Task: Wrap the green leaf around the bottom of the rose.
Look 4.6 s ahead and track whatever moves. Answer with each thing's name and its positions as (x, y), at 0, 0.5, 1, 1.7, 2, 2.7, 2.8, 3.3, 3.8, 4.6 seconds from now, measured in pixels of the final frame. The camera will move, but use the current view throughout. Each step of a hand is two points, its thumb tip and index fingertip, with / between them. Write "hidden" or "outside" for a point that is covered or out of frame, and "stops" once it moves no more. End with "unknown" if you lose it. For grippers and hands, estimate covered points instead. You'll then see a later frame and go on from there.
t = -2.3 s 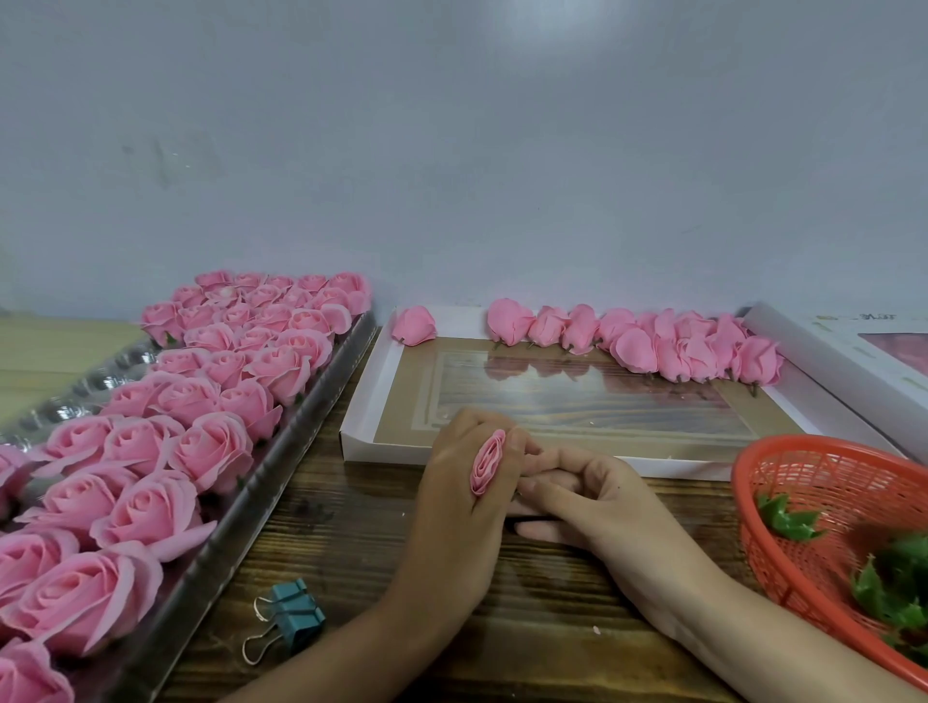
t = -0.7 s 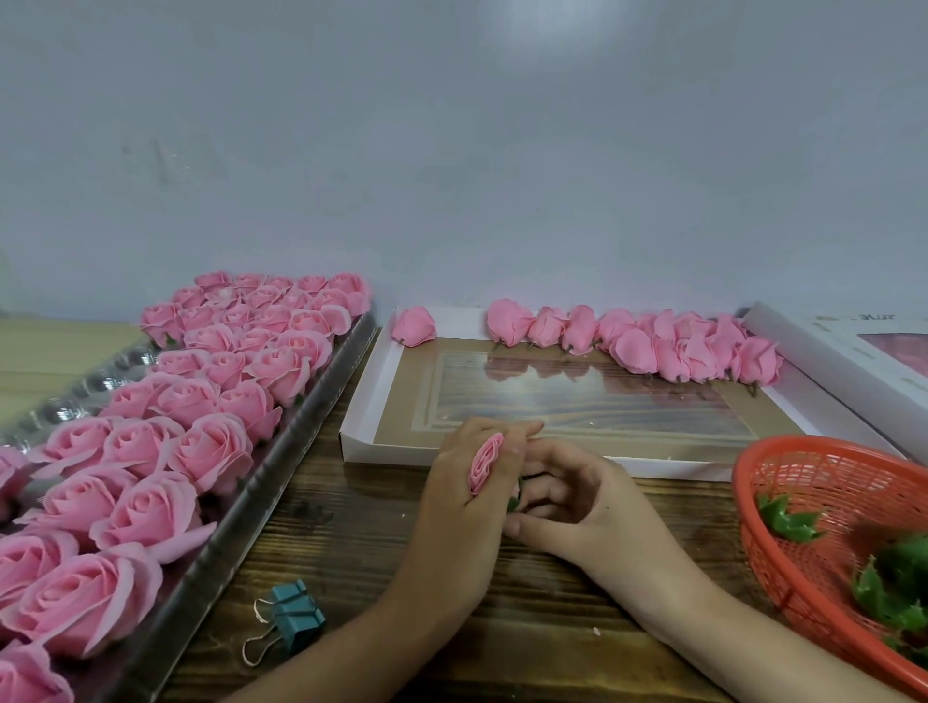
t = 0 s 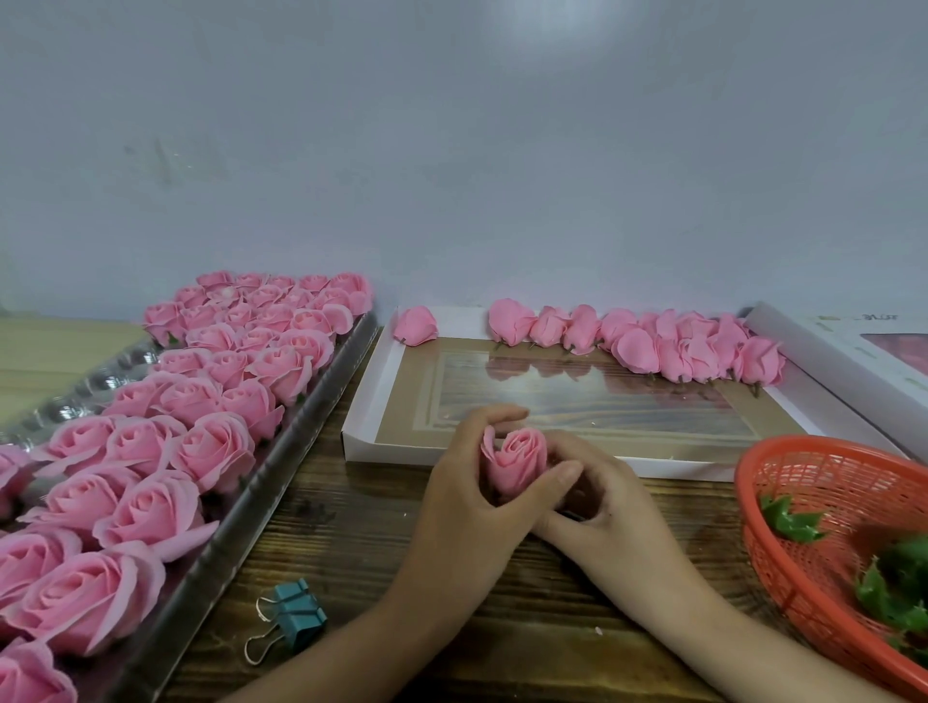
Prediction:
pink rose with green leaf base: (515, 461) (513, 473) (504, 467) (524, 489) (522, 489) (525, 493) (524, 484) (520, 492) (523, 492) (525, 499)
left hand: (589, 474)/(547, 418) (563, 488)/(558, 466) (550, 472)/(544, 464) (571, 501)/(546, 498) (569, 505)/(542, 517) (578, 505)/(558, 510) (573, 497)/(568, 508) (561, 494)/(549, 505) (570, 501)/(559, 513) (565, 501)/(556, 490)
right hand: (502, 505)/(497, 457) (505, 517)/(511, 467) (547, 501)/(503, 464) (507, 490)/(507, 482) (502, 495)/(507, 486) (510, 491)/(503, 481) (504, 495)/(510, 468) (508, 493)/(503, 485) (554, 450)/(533, 453) (538, 466)/(521, 478)

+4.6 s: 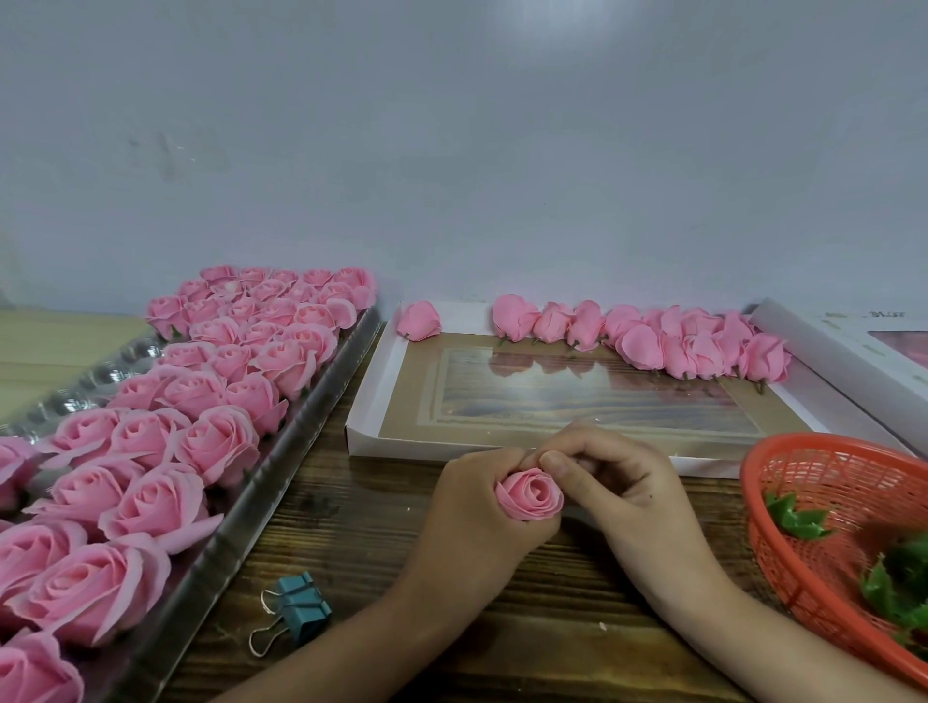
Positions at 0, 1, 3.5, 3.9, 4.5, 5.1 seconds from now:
pink rose with green leaf base: (529, 494) (533, 496) hidden (514, 471) (512, 471) (502, 463)
left hand: (569, 496)/(561, 485) (576, 505)/(574, 499) unknown

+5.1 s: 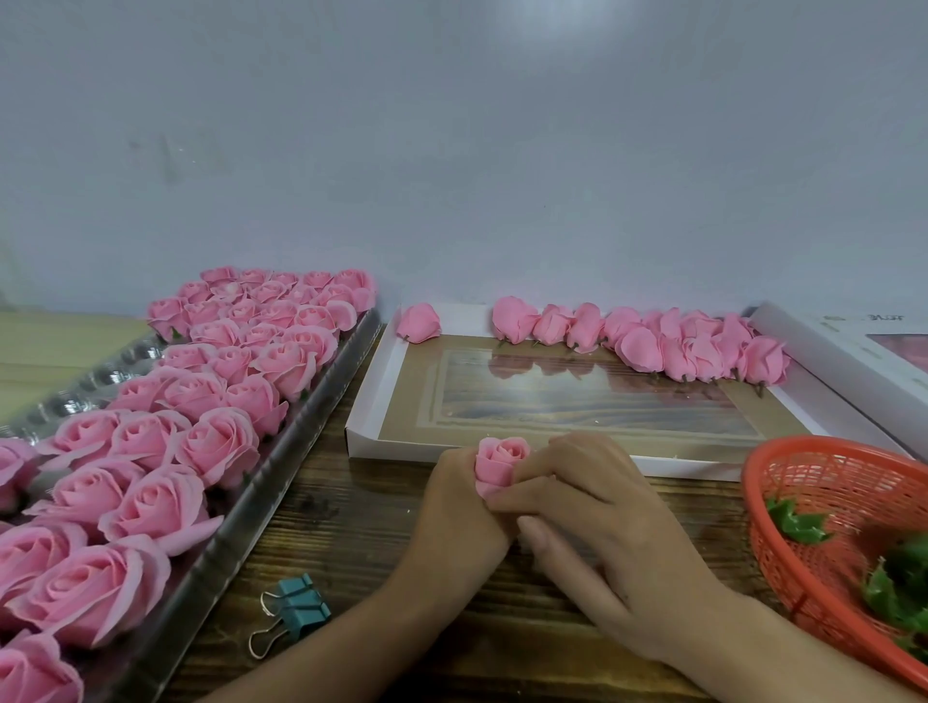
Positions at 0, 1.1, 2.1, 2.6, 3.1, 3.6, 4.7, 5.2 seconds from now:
pink rose with green leaf base: (502, 465) (518, 485) (524, 489) (528, 489) (526, 490) (526, 490) (516, 486) (517, 486)
left hand: (530, 471)/(532, 504) (561, 488)/(547, 504) (567, 498)/(545, 522) (532, 504)/(553, 499) (530, 505)/(551, 511) (532, 501)/(549, 523) (560, 488)/(551, 502) (559, 487)/(558, 501)
right hand: (522, 495)/(491, 493) (544, 453)/(546, 480) (549, 451)/(551, 472) (511, 488)/(518, 480) (528, 462)/(521, 483) (527, 480)/(527, 507) (547, 462)/(544, 483) (542, 463)/(545, 491)

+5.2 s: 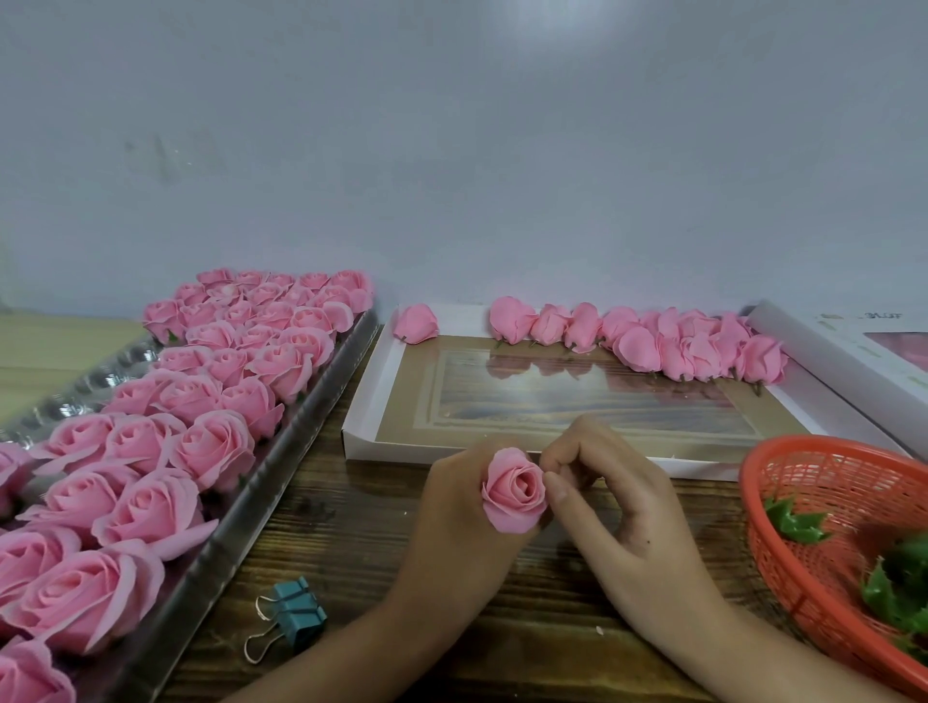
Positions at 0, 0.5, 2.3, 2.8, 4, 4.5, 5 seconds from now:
pink rose with green leaf base: (513, 488) (517, 491) (529, 500) (537, 508) (532, 501) (524, 490) (507, 484)
left hand: (556, 488)/(555, 503) (563, 496)/(551, 512) (537, 508)/(551, 506) (535, 518)/(571, 494) (539, 515)/(557, 493) (556, 499)/(554, 503) (524, 506)/(520, 466)
right hand: (538, 465)/(542, 493) (539, 469)/(545, 492) (508, 505)/(509, 503) (498, 508)/(509, 497) (497, 505)/(501, 499) (495, 507)/(506, 472) (512, 491)/(512, 460)

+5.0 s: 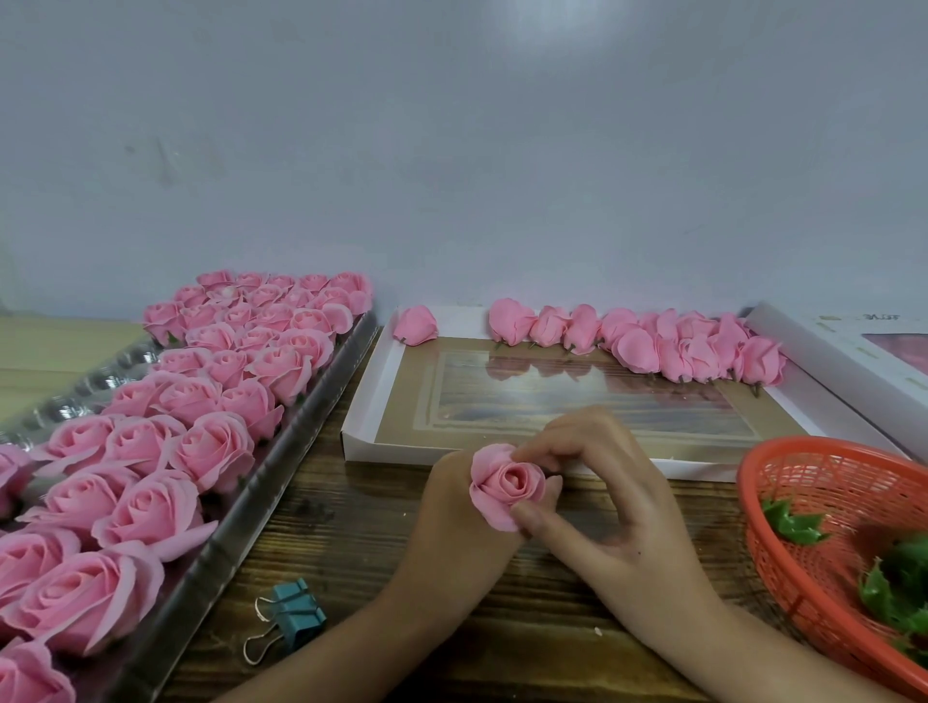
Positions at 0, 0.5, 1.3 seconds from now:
pink rose with green leaf base: (506, 484) (525, 496) (441, 442)
left hand: (523, 506)/(519, 467) (521, 510)/(544, 485) (533, 491)/(482, 491)
right hand: (511, 491)/(511, 461) (498, 503)/(501, 490) (591, 415)/(570, 410)

